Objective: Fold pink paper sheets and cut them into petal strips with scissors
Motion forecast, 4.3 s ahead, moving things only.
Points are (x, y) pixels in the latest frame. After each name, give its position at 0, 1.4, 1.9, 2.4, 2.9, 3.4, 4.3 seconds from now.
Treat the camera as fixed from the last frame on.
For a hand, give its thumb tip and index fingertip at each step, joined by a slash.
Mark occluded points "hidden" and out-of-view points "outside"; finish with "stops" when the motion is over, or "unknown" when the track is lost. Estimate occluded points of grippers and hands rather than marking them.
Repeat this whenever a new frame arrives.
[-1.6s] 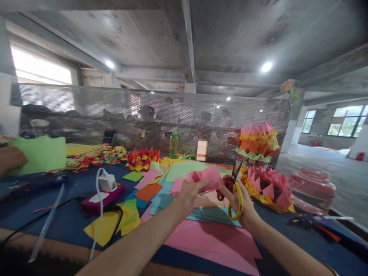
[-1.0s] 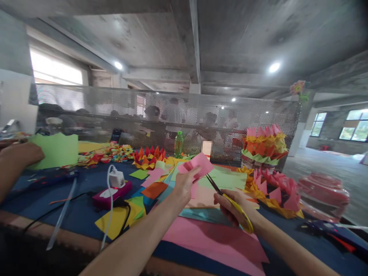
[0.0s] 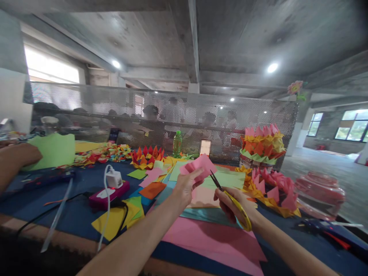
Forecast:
folded pink paper: (200, 167) (205, 171) (205, 171) (204, 171) (204, 171) (208, 175) (209, 176)
left hand: (204, 168)/(201, 168) (209, 173)/(207, 172) (209, 173)/(207, 171) (210, 173)/(207, 171) (210, 172)/(207, 171) (214, 178)/(213, 177) (215, 178)/(214, 178)
right hand: (216, 190)/(217, 202) (216, 191)/(218, 204) (215, 192)/(220, 206) (216, 192)/(222, 205) (214, 197)/(224, 206) (218, 193)/(222, 202) (219, 192)/(222, 205)

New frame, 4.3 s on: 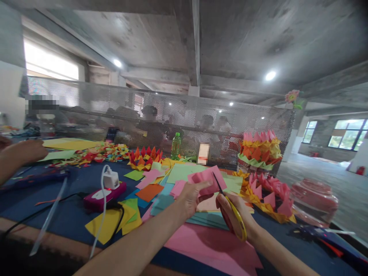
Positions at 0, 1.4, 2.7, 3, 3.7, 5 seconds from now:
yellow and red scissors: (227, 199) (228, 198) (230, 197) (239, 192) hidden (237, 187)
folded pink paper: (208, 179) (208, 183) (208, 185) (201, 180) (185, 169) hidden
left hand: (214, 182)/(212, 182) (218, 187)/(216, 187) (219, 189)/(217, 190) (210, 180)/(208, 179) (188, 168)/(185, 168) unknown
right hand: (217, 196)/(219, 210) (219, 195)/(222, 209) (220, 194)/(226, 209) (227, 186)/(232, 197) (225, 196)/(221, 194) (206, 187)/(204, 190)

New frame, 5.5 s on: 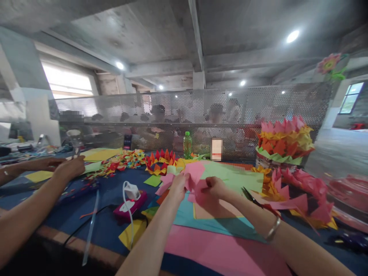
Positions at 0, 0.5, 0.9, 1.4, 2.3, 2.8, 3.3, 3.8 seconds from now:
folded pink paper: hidden (206, 177) (209, 179) (207, 180) (215, 188) (200, 178) hidden hidden
small pink paper piece: (199, 189) (220, 189) (226, 175) (233, 174) (230, 175) (209, 183) (197, 191) (201, 180)
right hand: (204, 190)/(206, 189) (225, 190)/(224, 178) (225, 178)/(226, 184) (238, 179)/(232, 180) (226, 183)/(227, 185) (209, 175)/(208, 170) (202, 196)/(206, 188) (205, 186)/(206, 181)

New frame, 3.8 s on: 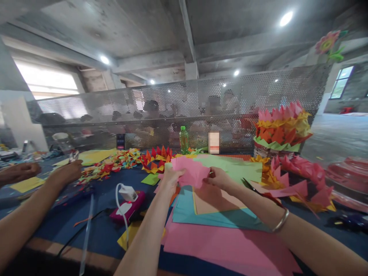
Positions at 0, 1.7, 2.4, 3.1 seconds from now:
right hand: (205, 180)/(205, 176) (208, 187)/(207, 181) (210, 185)/(209, 181) (213, 181)/(211, 181)

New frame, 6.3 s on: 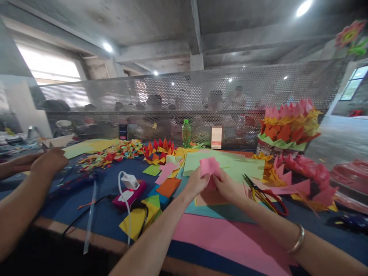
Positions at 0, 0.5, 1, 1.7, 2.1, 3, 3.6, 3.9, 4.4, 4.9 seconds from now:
folded pink paper: (209, 168) (187, 163) (186, 162) (185, 162) (187, 164) (193, 168) (195, 169) (194, 168) stops
stack of peach and blue sheets: (214, 198) (214, 198) (216, 179) (218, 182) (221, 190) (217, 190) (220, 182) (220, 178) (220, 191) (217, 196)
left hand: (208, 173)/(206, 174) (186, 167)/(184, 164) unknown

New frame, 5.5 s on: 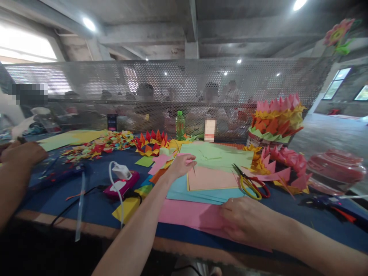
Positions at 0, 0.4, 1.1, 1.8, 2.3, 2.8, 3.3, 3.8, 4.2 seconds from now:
yellow and red scissors: (247, 180) (247, 180) (247, 180) (247, 180) (247, 180) (247, 180) (244, 178) (266, 196) (277, 208)
large pink paper sheet: (201, 215) (200, 210) (200, 206) (198, 213) (222, 143) (209, 187) (200, 204) (202, 204) (213, 208)
right hand: (226, 225)/(227, 226) (230, 208)/(229, 215) (223, 216)/(236, 209) (234, 231)/(239, 238) (256, 126)/(252, 124) (235, 213)/(220, 209) (248, 183)/(247, 186) (278, 203)/(269, 191) (243, 178)/(244, 163)

